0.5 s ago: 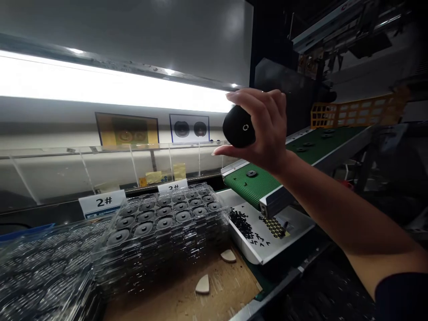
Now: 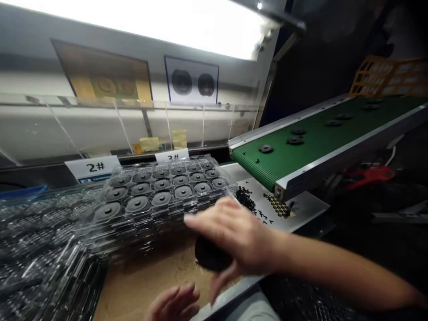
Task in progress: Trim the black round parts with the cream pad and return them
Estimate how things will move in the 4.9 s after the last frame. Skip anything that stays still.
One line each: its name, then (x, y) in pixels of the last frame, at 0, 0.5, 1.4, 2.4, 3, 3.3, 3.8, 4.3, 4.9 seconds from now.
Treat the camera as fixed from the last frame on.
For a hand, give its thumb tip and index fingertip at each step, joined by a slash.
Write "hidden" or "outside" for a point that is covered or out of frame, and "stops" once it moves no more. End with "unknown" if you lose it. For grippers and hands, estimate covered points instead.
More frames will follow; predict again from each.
black round part: (213, 252) (196, 273) (180, 250) hidden (183, 252) (188, 255) (186, 258) (185, 253) (180, 252)
cream wedge-shaped pad: (202, 257) (202, 257) (184, 251) (185, 239) (213, 277) (192, 241) (191, 263) (197, 249) (207, 245)
right hand: (205, 303)/(189, 215) (203, 278)/(202, 246) (183, 245)/(174, 245) (192, 236)/(183, 244) (211, 272)/(209, 275) (197, 237)/(191, 235) (186, 254)/(178, 259) (201, 249)/(193, 249) (205, 244)/(200, 244)

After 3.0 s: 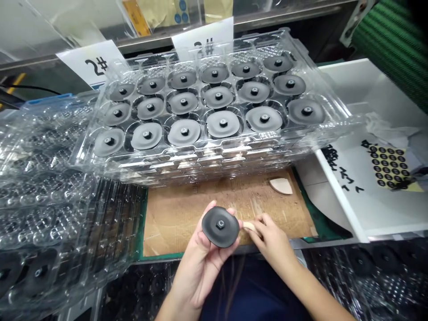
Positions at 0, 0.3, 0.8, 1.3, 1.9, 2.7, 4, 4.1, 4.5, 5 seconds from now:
black round part: (220, 226) (228, 230) (224, 239) (224, 237) (215, 224) (231, 242) (237, 259) (237, 261) (218, 223) (213, 218)
cream wedge-shaped pad: (250, 228) (237, 217) (235, 264) (245, 237) (254, 211) (230, 228) hidden hidden (247, 219) (252, 219)
left hand: (204, 229)/(215, 205) (220, 233)/(224, 208) (230, 243)/(225, 215) (225, 242)/(217, 210) (203, 233)/(207, 208) (226, 238)/(225, 209) unknown
right hand: (250, 226)/(245, 224) (248, 219)/(236, 209) (227, 251)/(213, 254) (257, 250)/(239, 241) (253, 212)/(243, 206) (246, 233)/(233, 217) (230, 256)/(214, 265) (234, 239)/(215, 245) (245, 219)/(240, 210) (250, 220)/(246, 212)

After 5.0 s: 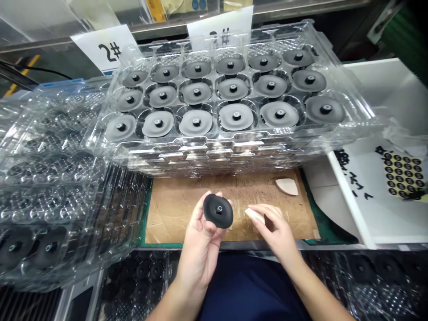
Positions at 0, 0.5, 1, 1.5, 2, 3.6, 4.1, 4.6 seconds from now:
black round part: (218, 210) (227, 221) (223, 222) (223, 217) (220, 212) (240, 231) (239, 250) (211, 246)
cream wedge-shaped pad: (254, 216) (256, 217) (251, 215) (248, 211) (244, 212) (253, 218) (223, 224) (239, 210)
left hand: (211, 221)/(210, 194) (225, 230)/(219, 201) (224, 237)/(213, 203) (229, 231)/(211, 200) (216, 221)/(210, 196) (236, 244)/(231, 205) (227, 253)/(244, 221) (180, 242)/(216, 226)
right hand: (253, 216)/(249, 209) (251, 241)/(237, 228) (249, 239)/(235, 229) (245, 235)/(232, 224) (246, 222)/(239, 210) (262, 228)/(246, 225) (251, 225)/(229, 228) (244, 215)/(234, 209)

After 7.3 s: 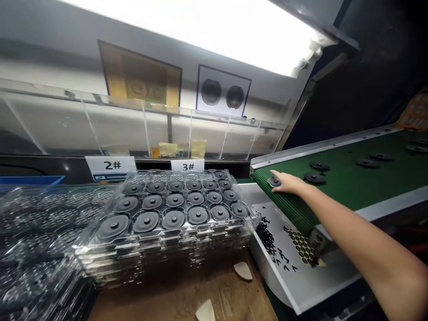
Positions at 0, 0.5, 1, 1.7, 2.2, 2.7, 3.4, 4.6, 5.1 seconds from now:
black round part: (274, 181) hidden hidden outside outside (173, 306) (181, 310) (214, 317) outside
cream wedge-shaped pad: (205, 311) (205, 311) (205, 311) (205, 311) (205, 311) (208, 313) (211, 298) (212, 278) (208, 275)

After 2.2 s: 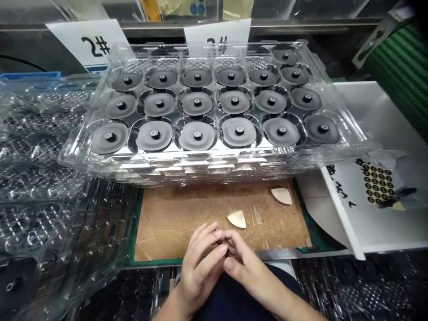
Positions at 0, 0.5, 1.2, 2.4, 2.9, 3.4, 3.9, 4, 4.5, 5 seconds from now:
black round part: (224, 250) (202, 224) (211, 232) (257, 276) (248, 280) (239, 285) (218, 236) (217, 235) (216, 236) (231, 253)
cream wedge-shaped pad: (237, 218) (236, 220) (244, 224) (261, 242) (258, 242) (217, 265) (248, 228) (247, 229) (257, 226) (234, 271)
left hand: (222, 263)/(225, 251) (188, 226)/(196, 210) (203, 233)/(207, 215) (258, 278)/(250, 238) unknown
right hand: (229, 268)/(214, 245) (234, 224)/(232, 219) (243, 217)/(237, 213) (283, 277)/(257, 263) (268, 277)/(238, 269) (240, 253)/(218, 247) (248, 234)/(245, 221) (246, 236)/(246, 221) (258, 228)/(252, 219) (245, 262)/(227, 255)

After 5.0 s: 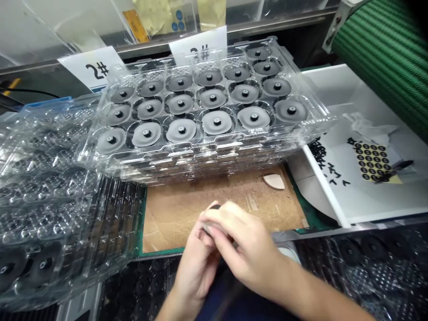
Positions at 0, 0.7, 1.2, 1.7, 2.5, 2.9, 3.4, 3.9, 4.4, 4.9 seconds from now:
black round part: (216, 223) (219, 231) (227, 235) (232, 246) (242, 269) (233, 221) (230, 210) (228, 212) (229, 217) (227, 215)
cream wedge-shaped pad: (210, 228) (222, 254) (247, 238) hidden hidden (254, 215) (254, 203) (253, 217) (262, 207) (231, 209)
left hand: (216, 227)/(214, 204) (229, 241)/(217, 206) (225, 249)/(221, 209) unknown
right hand: (221, 222)/(206, 219) (225, 238)/(206, 236) (249, 239)/(233, 238) (228, 238)/(211, 244) (252, 193)/(230, 223) (261, 210)/(257, 205) (253, 207)/(247, 200) (252, 215)/(245, 206) (262, 207)/(256, 197) (243, 208)/(230, 204)

